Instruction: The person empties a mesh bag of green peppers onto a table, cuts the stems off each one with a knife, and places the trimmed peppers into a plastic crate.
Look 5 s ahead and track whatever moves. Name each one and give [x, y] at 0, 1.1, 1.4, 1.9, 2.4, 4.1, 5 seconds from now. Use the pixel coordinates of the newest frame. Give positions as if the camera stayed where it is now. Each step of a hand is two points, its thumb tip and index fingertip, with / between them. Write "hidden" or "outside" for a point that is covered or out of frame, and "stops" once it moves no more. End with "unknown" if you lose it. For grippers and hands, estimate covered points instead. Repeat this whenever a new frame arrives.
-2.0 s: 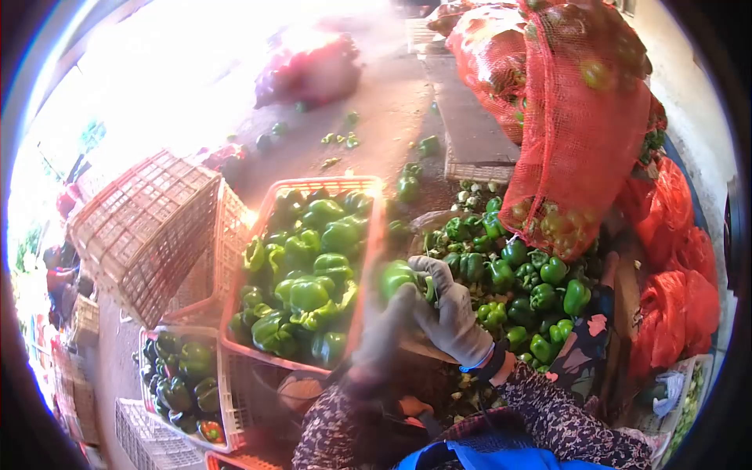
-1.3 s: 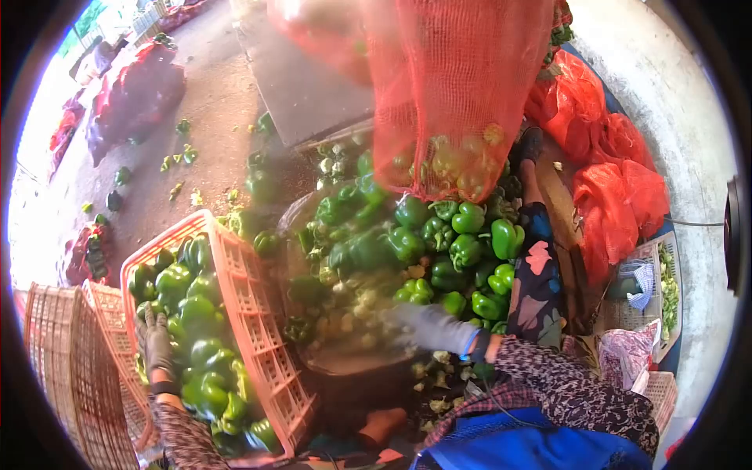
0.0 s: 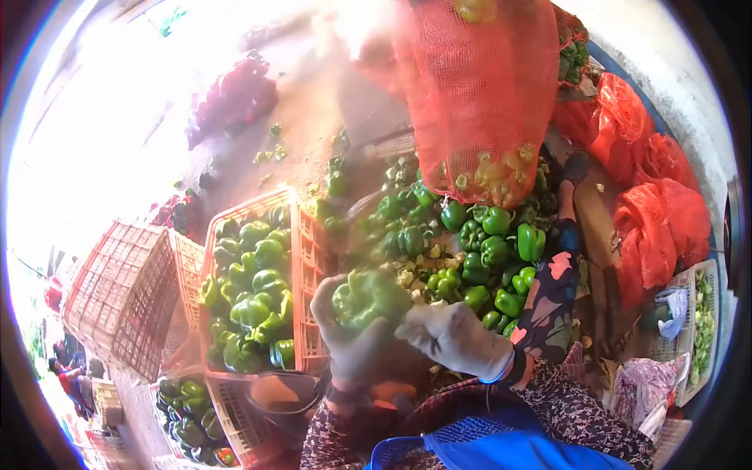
small knife: [402, 315] [438, 316] [437, 325] hidden hidden hidden [477, 299]
large green pepper: [369, 301] [428, 342] [420, 351] [256, 341] [284, 318] hidden hidden
long green pepper: [530, 242] [530, 242] [530, 242] [530, 242] [530, 242] [530, 242] [468, 239]
left hand: [386, 316]/[331, 276] [438, 366]/[414, 320] [410, 368]/[417, 329] [232, 361]/[242, 326] [309, 325]/[262, 300] [240, 334]/[224, 324] [277, 298]/[269, 281]
right hand: [400, 330]/[411, 325] [434, 371]/[428, 325] [446, 366]/[424, 344] [274, 261]/[261, 218] [305, 289]/[303, 274] [490, 256]/[491, 251] [497, 241]/[466, 252]

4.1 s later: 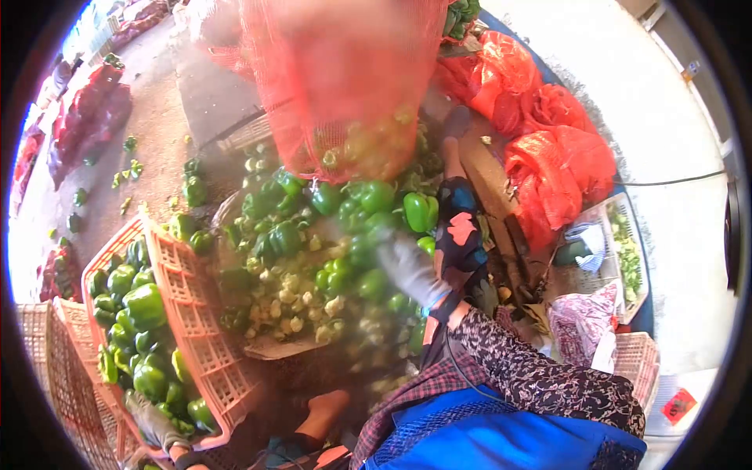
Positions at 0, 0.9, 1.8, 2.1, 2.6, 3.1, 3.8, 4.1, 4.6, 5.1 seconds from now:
small knife: hidden [385, 316] [310, 379] [322, 371] [323, 343] [269, 285] [143, 366] [202, 316] [329, 224] [387, 187]
long green pepper: [419, 211] [354, 241] [268, 383] [243, 382] [333, 373] [213, 387] [172, 389] [243, 395] [75, 378] hidden
left hand: [154, 400]/[136, 395] [159, 374]/[144, 353] [299, 404]/[227, 372] [231, 425]/[191, 354] [360, 396]/[310, 352] [177, 403]/[184, 368] [194, 382]/[142, 377] [272, 382]/[207, 375] [83, 369]/[68, 365] [133, 305]/[123, 300]
right hand: [383, 245]/[383, 237] [394, 238]/[355, 259] [319, 405]/[304, 387] [344, 383]/[336, 374] [356, 401]/[335, 358] [252, 340]/[246, 282] [165, 400]/[148, 371] [232, 409]/[206, 378] [313, 301]/[304, 272] [374, 211]/[383, 185]

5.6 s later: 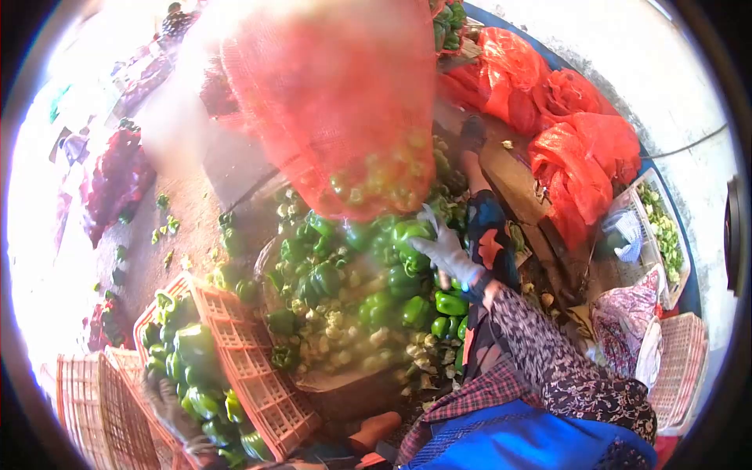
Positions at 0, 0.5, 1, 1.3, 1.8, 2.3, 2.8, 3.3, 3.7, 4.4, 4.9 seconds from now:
small knife: [432, 235] [400, 310] [332, 441] [372, 421] hidden hidden hidden [263, 468] [291, 446] hidden hidden
round green pepper: [411, 236] [316, 412] [313, 445] [311, 440] [357, 420] [378, 444] outside outside [300, 467] hidden hidden
left hand: [186, 378]/[178, 363] [321, 439]/[275, 399] [348, 459]/[261, 424] [327, 464]/[256, 416] [372, 447]/[312, 390] [353, 466]/[363, 420] outside outside outside/[285, 461] [215, 446]/[194, 444] [228, 424]/[205, 424]
right hand: [411, 242]/[420, 217] [351, 434]/[331, 389] [348, 457]/[352, 442] [380, 432]/[374, 422] [376, 448]/[339, 399] [401, 450]/[357, 419] [211, 457]/[167, 427] outside [316, 466]/[297, 449] [370, 360]/[357, 342] [405, 263]/[409, 240]

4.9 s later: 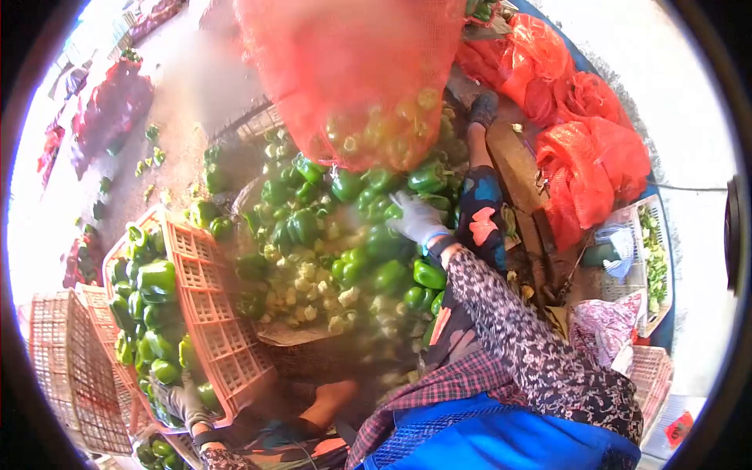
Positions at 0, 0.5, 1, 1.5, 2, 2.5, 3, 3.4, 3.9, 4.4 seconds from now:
small knife: hidden [419, 264] [375, 395] [374, 384] [375, 363] [310, 355] [241, 339] hidden hidden hidden
green bell pepper: [397, 216] [378, 254] [338, 404] [316, 417] [379, 396] [402, 401] [190, 437] [145, 437] [156, 414] [178, 426]
left hand: [184, 372]/[162, 370] [332, 360]/[282, 340] [371, 422]/[293, 368] [329, 442]/[275, 390] [405, 429]/[369, 369] [417, 426]/[402, 383] [189, 443]/[182, 414] [136, 448]/[132, 425] [206, 406]/[152, 395] [192, 434]/[167, 401]
right hand: [390, 223]/[399, 199] [391, 248]/[385, 218] [391, 405]/[389, 399] [374, 398]/[372, 388] [393, 421]/[375, 369] [424, 421]/[401, 394] [257, 394]/[232, 339] [190, 383]/[168, 378] [191, 432]/[157, 387] [212, 435]/[162, 403]

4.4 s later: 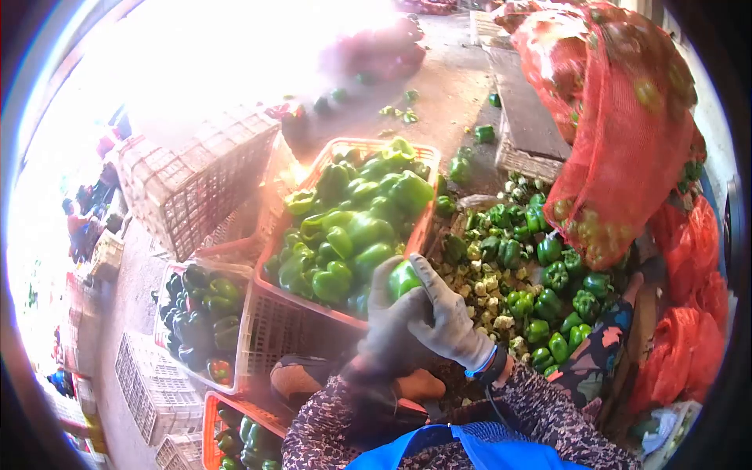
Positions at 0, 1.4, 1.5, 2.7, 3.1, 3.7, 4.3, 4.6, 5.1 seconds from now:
small knife: hidden hidden hidden [592, 332] [595, 322] [546, 310] [540, 326] [546, 299] [518, 323]
long-stemmed green pepper: [558, 348] [578, 333] [579, 332] [577, 338] [575, 295] [517, 286] [505, 302] [511, 321] [488, 351]
left hand: [422, 294]/[407, 258] [393, 200]/[375, 181] [481, 252]/[470, 227] [534, 334]/[533, 325] [557, 337]/[540, 306] [549, 307]/[520, 253] [527, 300]/[513, 257] [536, 342]/[510, 273] [505, 366]/[502, 325]
right hand: [415, 312]/[421, 253] [576, 338]/[592, 326] [580, 336]/[594, 326] [576, 341]/[588, 327] [604, 304]/[589, 294] [551, 325]/[555, 315] [541, 330]/[541, 323] [529, 345]/[528, 299] [506, 372]/[501, 337]

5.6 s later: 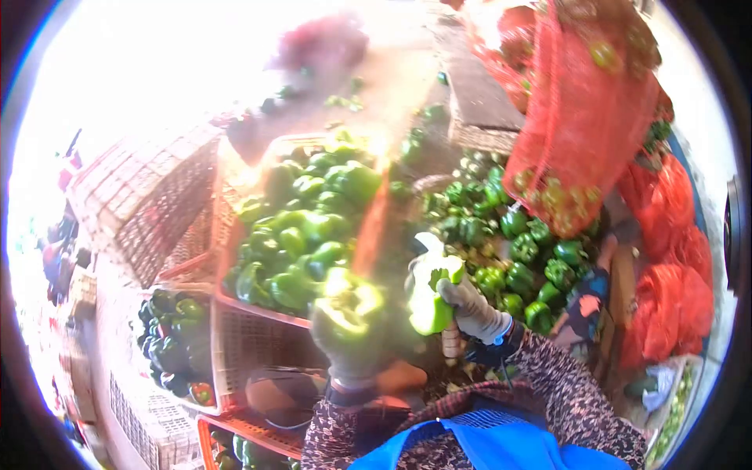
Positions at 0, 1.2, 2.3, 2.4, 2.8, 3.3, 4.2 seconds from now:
small knife: [439, 270] hidden hidden [535, 283] [537, 300] [550, 300] [484, 265]
long-stemmed green pepper: [349, 305] [382, 305] hidden hidden hidden hidden hidden
green bell pepper: [538, 316] [538, 316] [538, 316] [538, 316] [538, 316] [546, 320] [461, 246]
left hand: [344, 314]/[340, 288] [378, 305]/[382, 272] [235, 255]/[238, 253] [235, 251]/[236, 249] [220, 235]/[203, 226] [497, 307]/[505, 288] [465, 258]/[427, 226]
right hand: [436, 286]/[415, 264] [383, 317]/[379, 280] [505, 320]/[507, 308] [526, 303]/[533, 294] [533, 314]/[546, 300] [548, 317]/[554, 301] [496, 289]/[496, 286]

